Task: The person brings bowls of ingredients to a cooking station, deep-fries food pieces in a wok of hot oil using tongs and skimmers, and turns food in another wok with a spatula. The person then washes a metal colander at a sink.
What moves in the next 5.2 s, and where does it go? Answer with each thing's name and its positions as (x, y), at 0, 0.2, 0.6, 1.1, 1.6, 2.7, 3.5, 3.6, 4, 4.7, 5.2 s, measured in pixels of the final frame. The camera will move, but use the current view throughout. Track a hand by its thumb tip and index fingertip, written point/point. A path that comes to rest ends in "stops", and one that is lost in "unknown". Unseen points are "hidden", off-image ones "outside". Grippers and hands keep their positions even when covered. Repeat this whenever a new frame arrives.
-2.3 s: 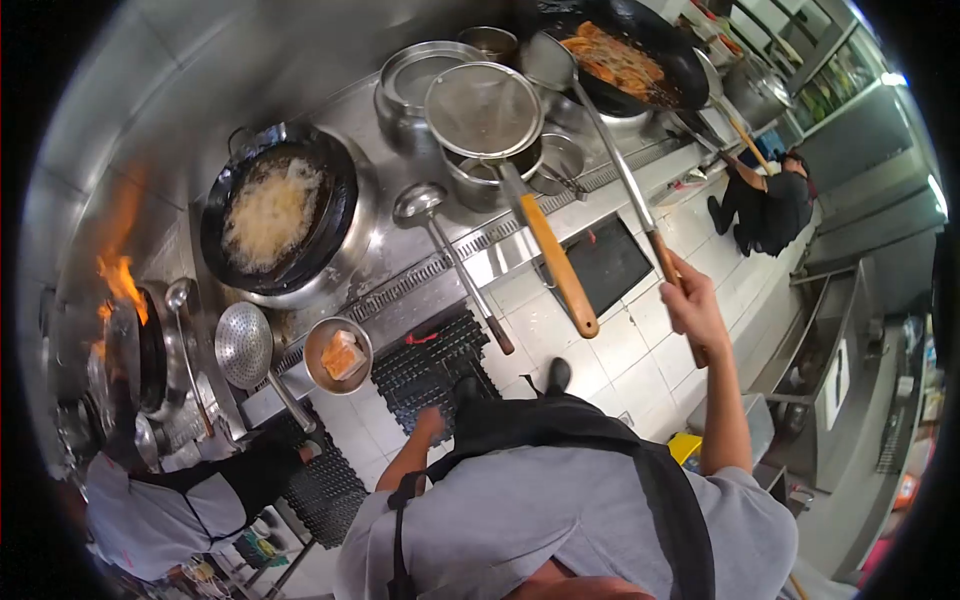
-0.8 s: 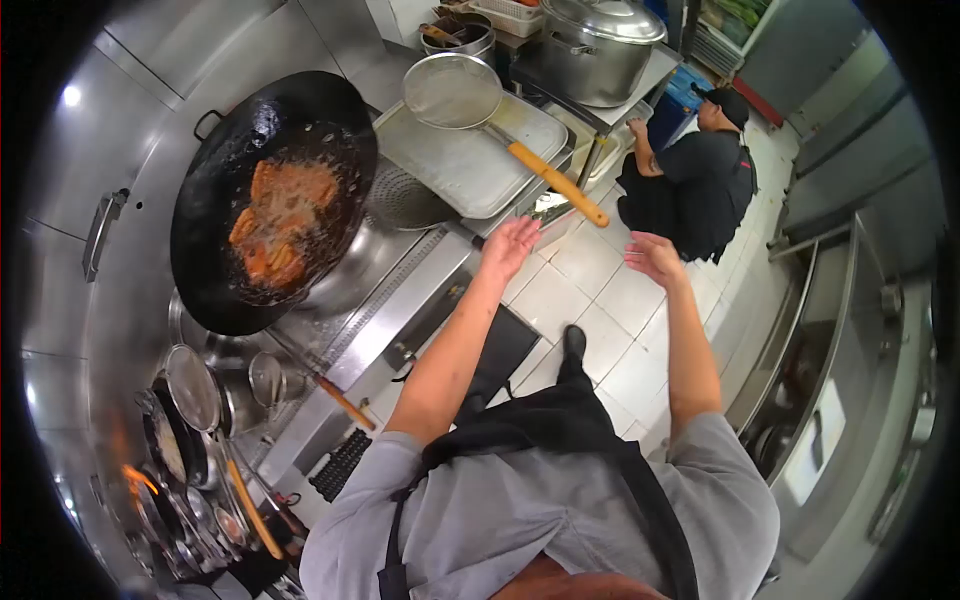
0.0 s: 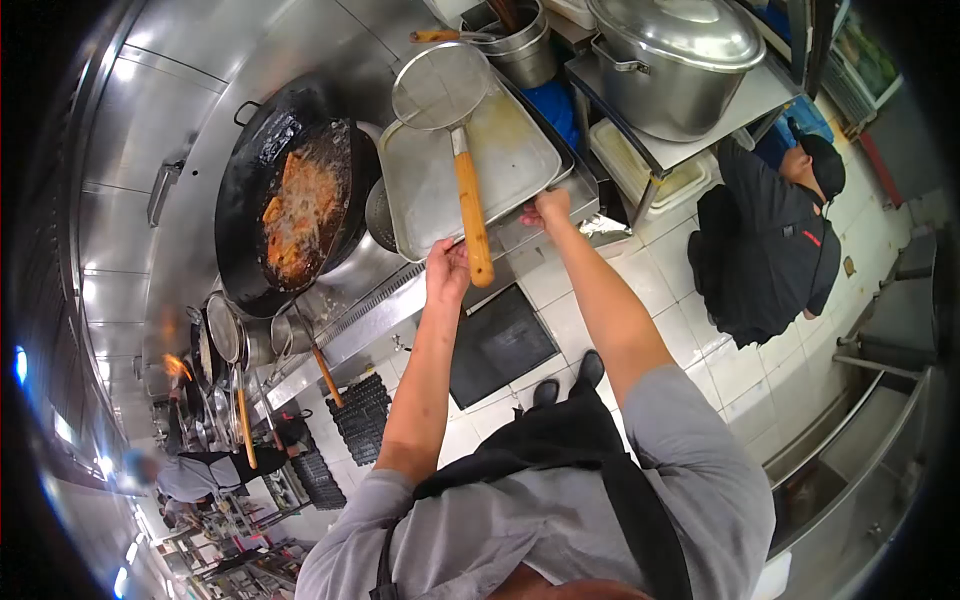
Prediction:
flat metal tray: (465, 168) (460, 174) (474, 199) (498, 194) (515, 203) stops
deep rectangular steel pan: (533, 187) (537, 202) (579, 313) (730, 477) (811, 558) (796, 580) (796, 580) (796, 580) hidden hidden hidden
large steel colander: hidden hidden hidden hidden hidden hidden (731, 566) (731, 566) (734, 564) (754, 551) (780, 486)
left hand: (453, 240)/(463, 233) (445, 240)/(454, 232) (468, 254)/(472, 251) (504, 246)/(519, 238) (495, 285)/(504, 280) (586, 409)/(585, 400) (609, 427)/(600, 419) (605, 419)/(594, 414) (613, 418)/(599, 413) (605, 409)/(592, 407) (744, 488)/(743, 472)
right hand: (532, 183)/(529, 199) (550, 222)/(548, 225) (633, 375)/(631, 371) (685, 545)/(688, 533) (787, 563)/(793, 554) (722, 504)/(719, 503) (706, 550)/(701, 554) (717, 550)/(713, 555) (725, 551)/(722, 561) (765, 547)/(761, 551) (738, 499)/(741, 500)

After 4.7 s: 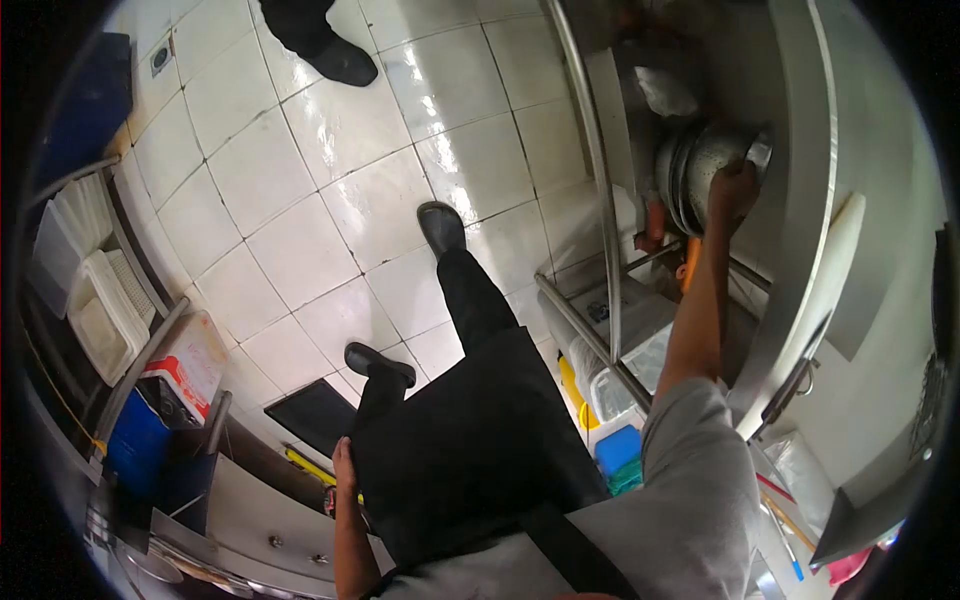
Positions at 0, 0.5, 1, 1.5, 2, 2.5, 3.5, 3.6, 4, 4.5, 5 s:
large steel colander: (727, 177) (431, 478) outside outside (750, 487) (766, 440) (766, 424) (766, 424) (783, 452) (774, 462) (650, 574)
left hand: (346, 436)/(350, 432) (407, 529)/(382, 469) outside/(288, 579) outside (725, 557)/(732, 541) (781, 347)/(777, 342) (796, 356)/(791, 358) (794, 348)/(789, 350) (781, 357)/(786, 348) (614, 466)/(620, 451) unknown
right hand: (736, 155)/(738, 160) (454, 507)/(456, 514) (531, 581)/(542, 541) outside/(619, 584) (711, 511)/(717, 498) (739, 458)/(743, 448) (740, 444)/(741, 433) (741, 444)/(742, 433) (756, 475)/(775, 471) (755, 480)/(774, 474) unknown

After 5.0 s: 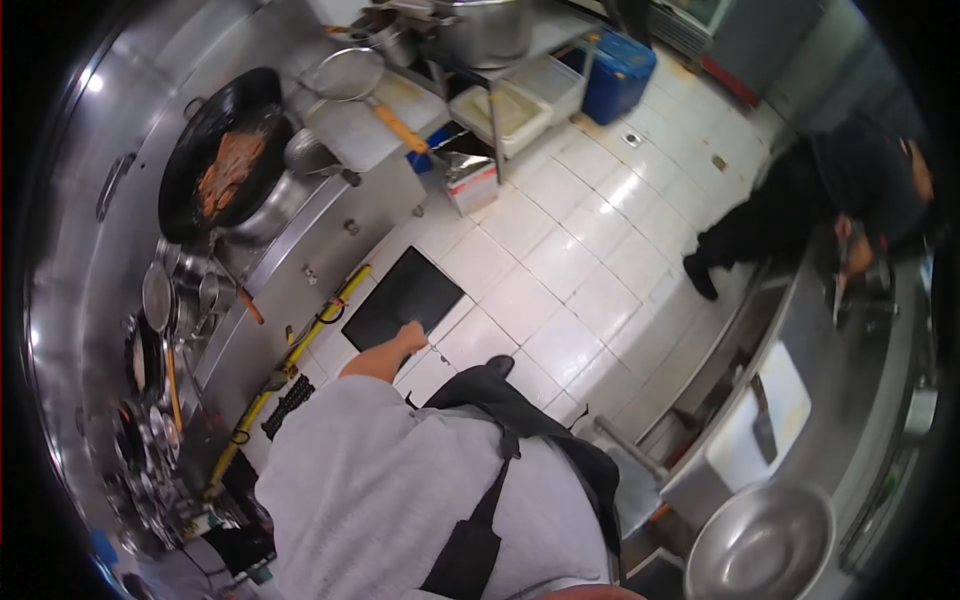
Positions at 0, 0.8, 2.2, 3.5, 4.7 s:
large steel colander: (644, 473) (491, 119) (348, 120) stops
perforated steel skimmer with dark handle: (310, 154) (310, 154) (291, 188) (452, 392) (283, 115)
metal fork: hidden hidden hidden (435, 245) (367, 95)

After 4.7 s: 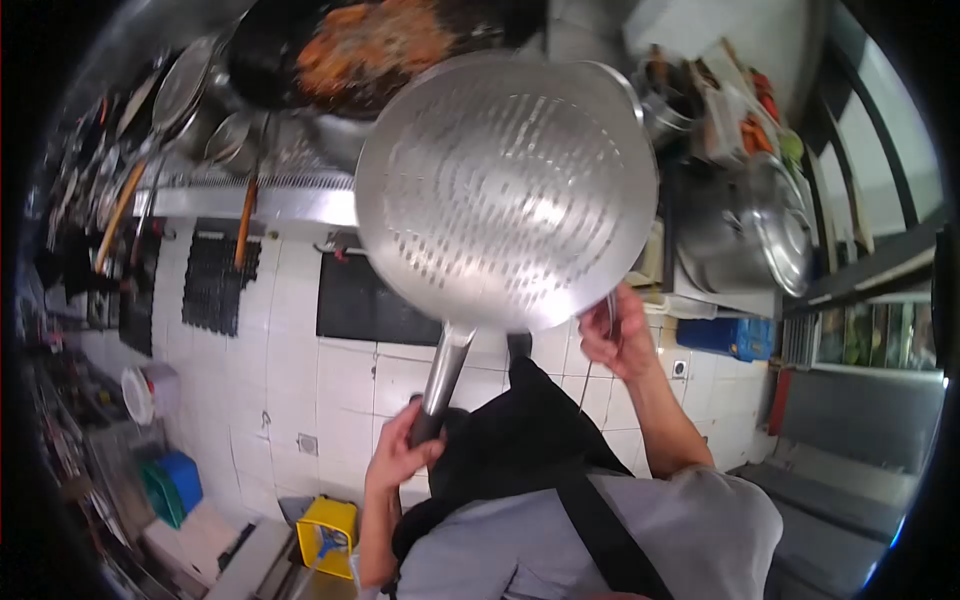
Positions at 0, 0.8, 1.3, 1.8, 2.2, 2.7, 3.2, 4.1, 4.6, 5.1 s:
large steel colander: (546, 173) (546, 173) (546, 173) (546, 173) (546, 173) (542, 175) (593, 162) (565, 170) (570, 169) (588, 167)
perforated steel skimmer with dark handle: (506, 195) (775, 73) (710, 62) (751, 48) (696, 53) (669, 57) stops
metal fork: (612, 315) hidden hidden hidden hidden hidden (695, 225) (588, 294) (638, 281) (724, 358)
bent metal hook rod: hidden hidden hidden hidden hidden (419, 135) (428, 161) (630, 348) (646, 340) (698, 405)
left hand: (449, 446)/(445, 406) (644, 167)/(639, 152) (429, 178)/(431, 184) (414, 170)/(418, 172) (428, 171)/(422, 177) (411, 155)/(403, 158) (431, 214)/(430, 226) (506, 211)/(503, 215) (512, 214)/(509, 211) (548, 338)/(541, 342)
right hand: (633, 304)/(593, 286) (786, 111)/(787, 117) (739, 87)/(745, 92) (765, 79)/(771, 85) (718, 72)/(735, 79) (619, 171)/(629, 174) (681, 189)/(677, 185) (598, 289)/(604, 293) (619, 285)/(624, 281) (712, 361)/(701, 362)

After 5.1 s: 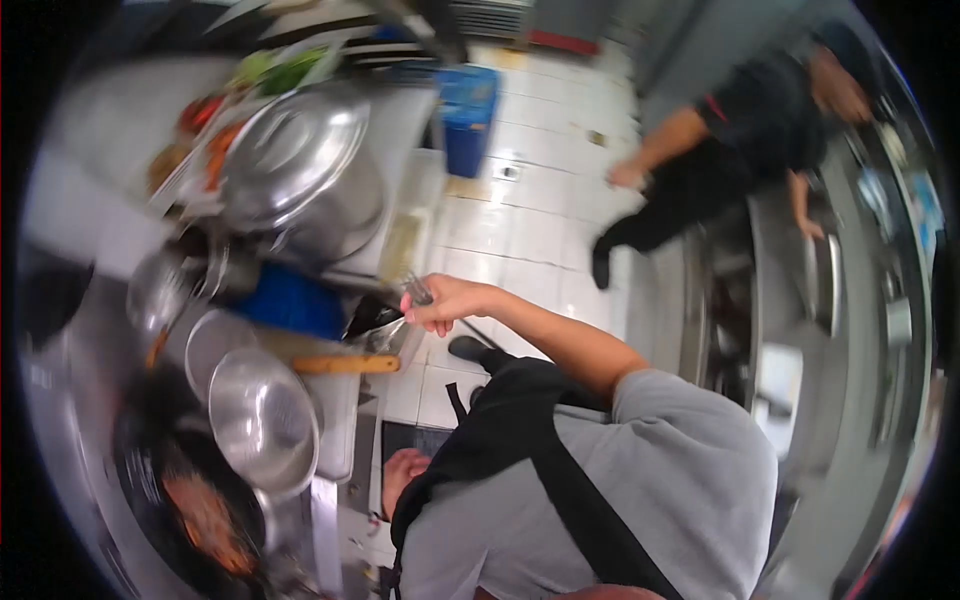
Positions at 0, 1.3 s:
left hand: (407, 452)/(413, 453) (539, 516)/(535, 514)
right hand: (416, 325)/(422, 326) (849, 397)/(841, 389)

